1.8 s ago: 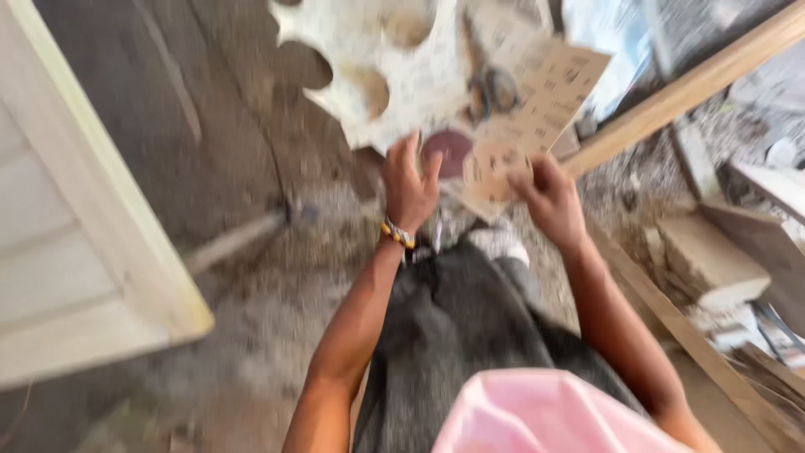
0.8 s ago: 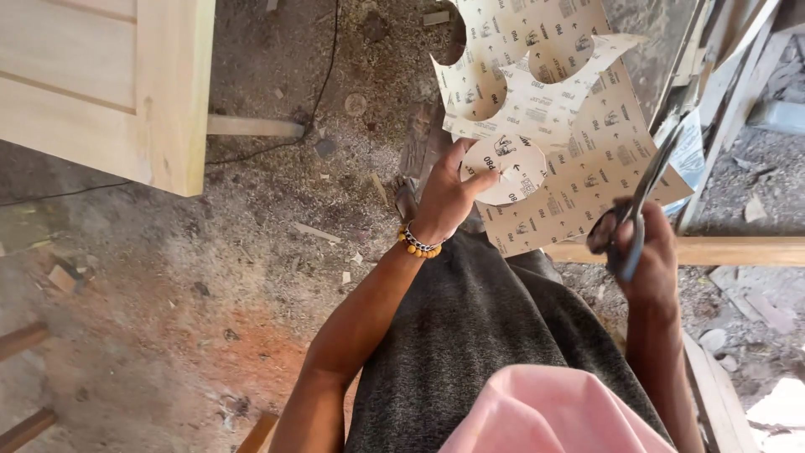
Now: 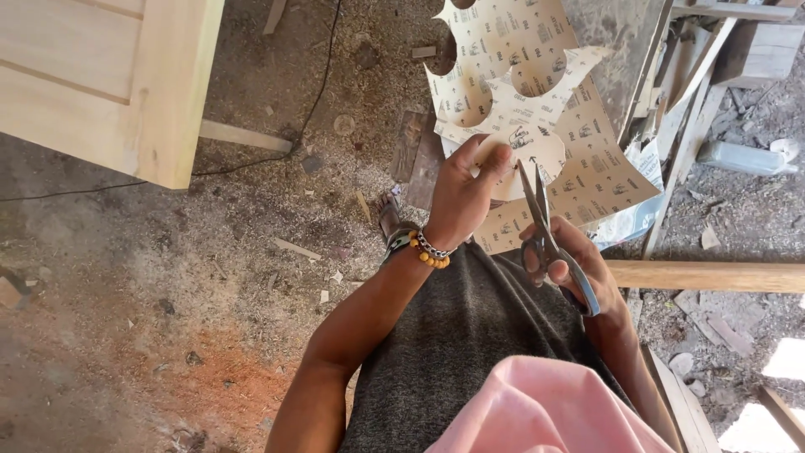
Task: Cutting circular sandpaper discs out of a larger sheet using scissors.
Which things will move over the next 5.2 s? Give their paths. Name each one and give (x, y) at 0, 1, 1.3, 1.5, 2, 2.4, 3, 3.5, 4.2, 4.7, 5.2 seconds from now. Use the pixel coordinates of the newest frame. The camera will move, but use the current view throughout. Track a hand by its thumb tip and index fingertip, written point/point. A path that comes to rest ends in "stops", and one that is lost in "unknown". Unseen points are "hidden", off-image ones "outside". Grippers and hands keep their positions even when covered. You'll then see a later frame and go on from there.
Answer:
large metal scissors: (546, 239) (532, 237) (535, 242) (532, 245) (536, 246) (526, 239) (527, 237) (522, 245) (532, 241) (528, 241) (523, 242)
round sandpaper disc: (522, 164) (523, 156) (522, 162) (519, 168) (488, 158) (504, 164) (511, 168) (476, 143) (499, 163) (496, 170) (494, 173)
left hand: (509, 151)/(511, 153) (496, 146)/(506, 152) (499, 154)/(502, 165) (495, 162)/(505, 164) (474, 150)/(465, 134) (480, 154)/(490, 152) (488, 159)/(496, 147) (462, 141)/(459, 133) (482, 150)/(485, 132) (477, 154)/(480, 141) (479, 158)/(483, 155)
right hand: (566, 272)/(526, 238) (514, 260)/(513, 234) (516, 260)/(518, 242) (510, 265)/(517, 247) (544, 282)/(522, 254) (535, 271)/(512, 248) (509, 266)/(514, 244) (521, 277)/(510, 249) (543, 272)/(517, 244) (534, 268)/(514, 247) (524, 264)/(512, 249)

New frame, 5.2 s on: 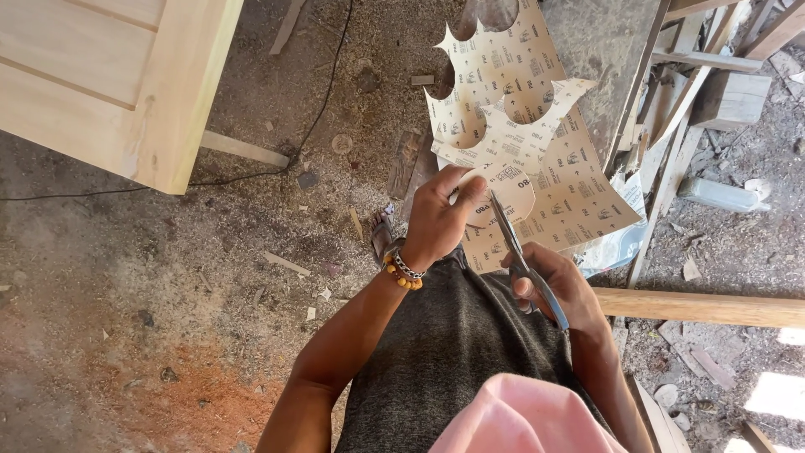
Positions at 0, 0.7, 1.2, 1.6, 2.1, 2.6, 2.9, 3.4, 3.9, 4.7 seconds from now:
round sandpaper disc: (496, 196) (495, 197) (478, 173) (495, 182) (491, 177) (496, 181) (501, 184) (487, 173) (492, 176) (498, 182)
left hand: (483, 181)/(485, 179) (484, 181)/(484, 186) (471, 166)/(466, 151) (481, 168)/(484, 157) (486, 172)/(477, 144) (485, 173)/(487, 167) (489, 176)/(492, 173) (478, 166)/(475, 143) (479, 167)/(483, 153) (486, 173)/(493, 165)
right hand: (520, 284)/(507, 270) (508, 288)/(501, 267) (525, 295)/(509, 272) (537, 282)/(507, 263) (538, 278)/(509, 261) (532, 276)/(507, 258) (516, 273)/(506, 258) (533, 286)/(512, 264) (524, 274)/(505, 256) (502, 270)/(502, 254)

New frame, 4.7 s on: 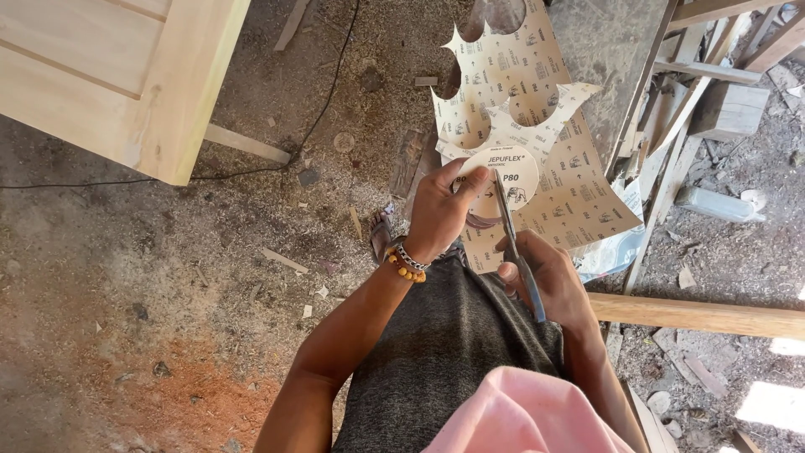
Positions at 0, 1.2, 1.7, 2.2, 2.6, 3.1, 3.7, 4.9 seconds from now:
large metal scissors: (514, 252) (503, 242) (509, 248) (510, 244) (514, 252) (526, 227) (526, 226) (525, 234)
round sandpaper disc: (498, 181) (497, 175) (494, 180) (497, 184) (466, 160) (501, 142) (506, 145) (502, 164)
left hand: (486, 172)/(493, 165) (485, 170)/(488, 163) (481, 173)/(485, 160) (482, 174)/(487, 165) (461, 154)/(457, 142) (485, 142)/(484, 123) (488, 139)/(492, 122) (482, 152)/(486, 141)
right hand: (500, 267)/(499, 253) (474, 257)/(502, 243) (491, 264)/(494, 257) (490, 266)/(499, 257) (502, 276)/(498, 254) (527, 258)/(505, 234) (517, 254)/(506, 228) (534, 262)/(505, 244)

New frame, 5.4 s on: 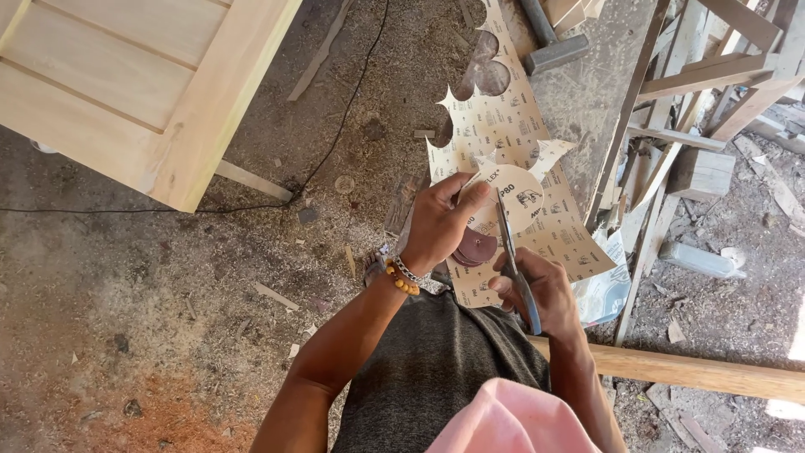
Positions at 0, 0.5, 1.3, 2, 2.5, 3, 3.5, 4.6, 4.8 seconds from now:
large metal scissors: (512, 264) (514, 262) (513, 263) (513, 263) (524, 264) (583, 222) (625, 285) (569, 258) (545, 259)
round sandpaper disc: (504, 199) (492, 188) (495, 199) (502, 201) (486, 180) (500, 197) (584, 289) (555, 249) (555, 249)
round sandpaper disc: (475, 245) (475, 245) (475, 245) (475, 245) (475, 245) (475, 245) (475, 245) (499, 234) (500, 232)
left hand: (484, 189)/(483, 178) (482, 185)/(482, 174) (478, 186)/(476, 203) (487, 191)/(487, 200) (474, 182)/(471, 176) (481, 199)/(484, 186) (460, 267)/(445, 238) (484, 251)/(479, 234) (488, 248)/(489, 226)
right hand: (494, 283)/(496, 273) (517, 286)/(494, 270) (518, 285)/(497, 273) (498, 283)/(499, 275) (524, 288)/(503, 268) (542, 233)/(554, 219) (599, 285)/(617, 279) (551, 262)/(570, 255) (528, 269)/(553, 262)

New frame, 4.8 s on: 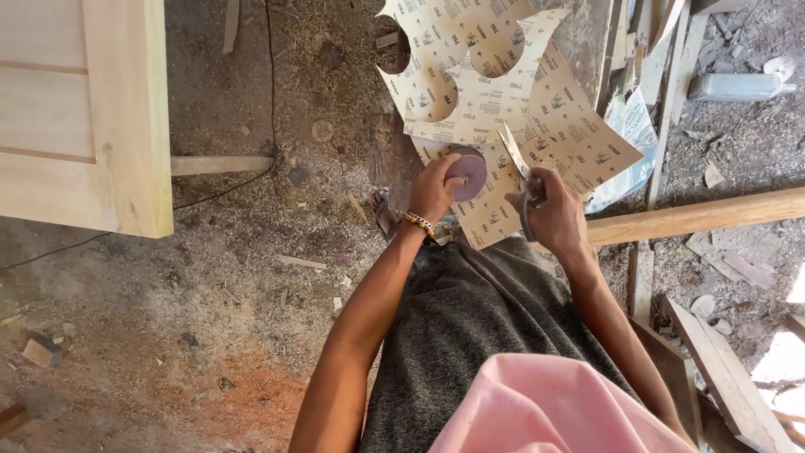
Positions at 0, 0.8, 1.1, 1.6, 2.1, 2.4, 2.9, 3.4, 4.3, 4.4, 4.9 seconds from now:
large metal scissors: (526, 179) (538, 190) (525, 191) (543, 236) (575, 221) (551, 251) (508, 285) (506, 273) (503, 276) stops
round sandpaper disc: (462, 174) (452, 179) (464, 199) (470, 205) (486, 247) (469, 233) (469, 221) (472, 218) (459, 221) (454, 226) (460, 221)
left hand: (463, 177)/(457, 153) (447, 180)/(439, 168) (456, 193)/(459, 169) (455, 200)/(454, 180) (441, 245)/(427, 195) (451, 221)/(450, 198) (451, 212)/(457, 185) (454, 208)/(459, 193) (434, 198)/(445, 190) (431, 203)/(446, 190) (440, 201)/(452, 202)
right hand: (508, 199)/(537, 178) (519, 206)/(540, 190) (502, 206)/(522, 183) (512, 260)/(524, 224) (518, 243)/(541, 222) (513, 291)/(526, 247) (514, 324)/(490, 284) (498, 311)/(492, 277) (507, 316)/(489, 281) (506, 314)/(487, 281) (488, 305)/(486, 277)

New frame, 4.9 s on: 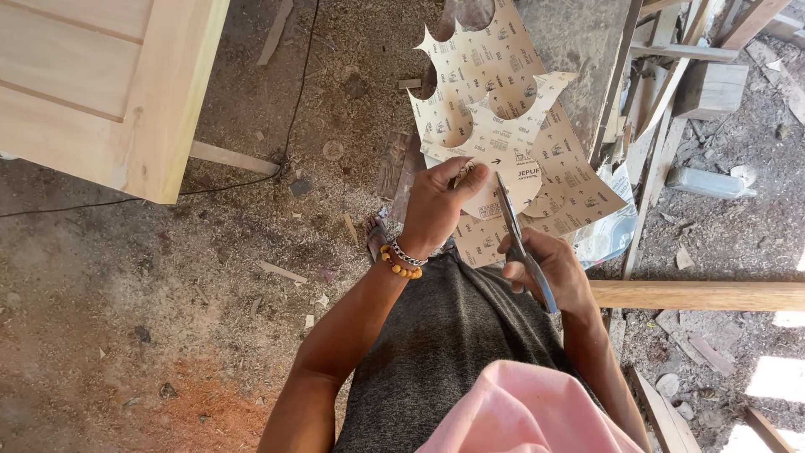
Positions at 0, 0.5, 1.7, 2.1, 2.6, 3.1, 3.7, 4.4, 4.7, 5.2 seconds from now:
round sandpaper disc: (501, 184) (483, 165) (480, 159) (495, 172) (495, 180) (493, 182) (500, 183) (485, 168) (488, 180) (489, 183)
left hand: (484, 169)/(490, 178) (471, 161)/(462, 151) (468, 159)/(459, 149) (473, 166)/(476, 147) (475, 172)/(478, 180) (479, 175)/(481, 166) (483, 176)/(476, 188) (469, 163)/(465, 138) (467, 163)/(476, 154) (473, 168)/(477, 168)
right hand: (507, 269)/(504, 255) (523, 278)/(504, 257) (513, 277)/(500, 257) (519, 273)/(503, 253) (516, 272)/(502, 256) (510, 267)/(500, 258) (504, 269)/(499, 255) (509, 268)/(494, 249) (511, 267)/(499, 255) (505, 264)/(498, 256)

